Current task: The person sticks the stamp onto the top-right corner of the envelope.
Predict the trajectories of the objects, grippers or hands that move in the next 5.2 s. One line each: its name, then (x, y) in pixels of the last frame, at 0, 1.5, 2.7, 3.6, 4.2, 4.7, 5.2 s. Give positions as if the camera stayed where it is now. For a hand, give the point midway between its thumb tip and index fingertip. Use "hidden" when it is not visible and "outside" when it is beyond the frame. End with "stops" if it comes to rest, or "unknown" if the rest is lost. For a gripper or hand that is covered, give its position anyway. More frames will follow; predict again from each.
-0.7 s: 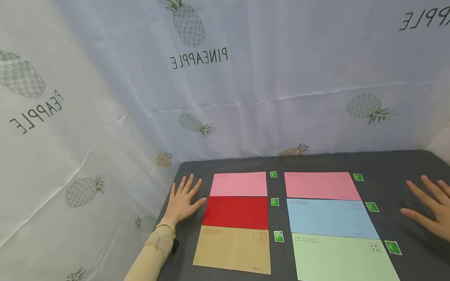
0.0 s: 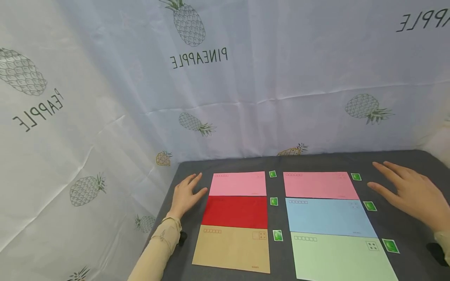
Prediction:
green postage stamp: (272, 174) (272, 174) (271, 175) (268, 175) (264, 167) (256, 178) (254, 178)
left hand: (203, 184) (214, 188) stops
right hand: (376, 174) (282, 167) (274, 174) (271, 172) (271, 165) (262, 172) (259, 172)

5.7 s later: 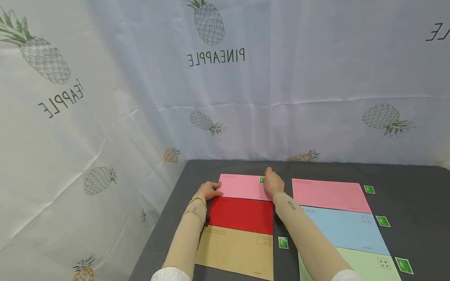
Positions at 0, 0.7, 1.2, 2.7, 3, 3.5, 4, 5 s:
left hand: (221, 189) (221, 190) (221, 189) (292, 178) (302, 184) (306, 191) (305, 195) (305, 197)
right hand: (267, 178) (264, 182) (264, 180) (333, 169) (352, 174) (374, 184) (381, 192) (380, 190)

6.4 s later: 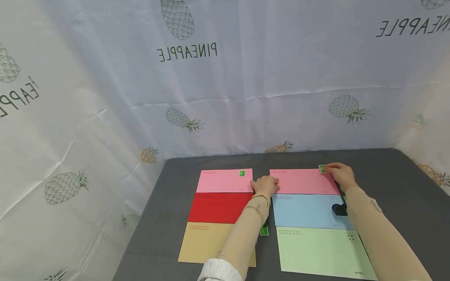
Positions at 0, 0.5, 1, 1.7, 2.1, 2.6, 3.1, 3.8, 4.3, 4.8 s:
left hand: (281, 186) (280, 185) (281, 185) (280, 184) (279, 184) (277, 177) (269, 175) (254, 181) (232, 191) (213, 202)
right hand: (329, 167) (326, 172) (326, 173) (322, 174) (321, 173) (326, 163) (319, 160) (291, 167) (274, 178) (265, 190)

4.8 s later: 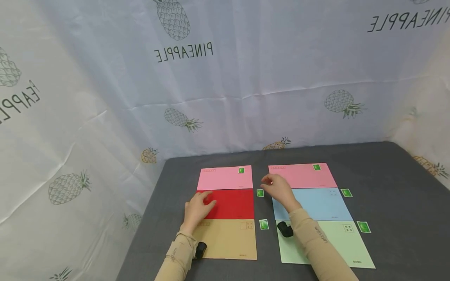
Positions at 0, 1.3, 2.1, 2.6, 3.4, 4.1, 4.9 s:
green postage stamp: (260, 193) (260, 193) (261, 193) (252, 187) (241, 192) stops
left hand: (213, 199) (197, 208) stops
right hand: (263, 185) (263, 191) (263, 193) (255, 186) (244, 191) stops

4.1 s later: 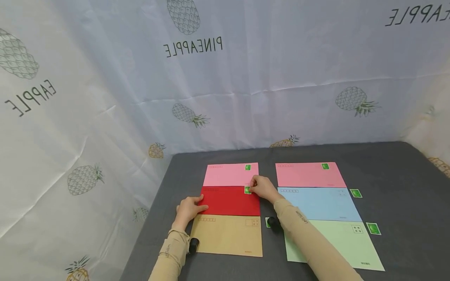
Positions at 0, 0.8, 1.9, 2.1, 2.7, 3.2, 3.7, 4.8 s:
left hand: (203, 203) (203, 203) (204, 203) (204, 204) (210, 200) (222, 192) (244, 190) (286, 199)
right hand: (251, 190) (250, 191) (249, 194) (249, 193) (246, 189) (253, 183) (273, 181) (329, 188)

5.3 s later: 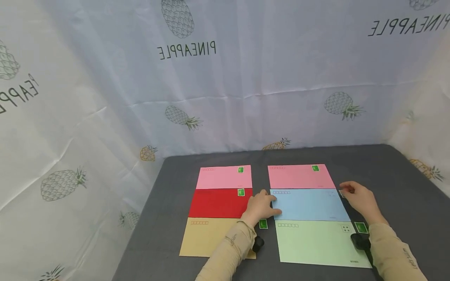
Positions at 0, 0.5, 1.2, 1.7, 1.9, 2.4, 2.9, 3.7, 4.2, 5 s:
green postage stamp: (342, 194) (344, 193) (344, 194) (346, 194) (347, 193) (331, 193) (325, 191) stops
right hand: (345, 192) (353, 195) (354, 196) (355, 195) (356, 193) (337, 190) (330, 189) (331, 190) (331, 190) (329, 196)

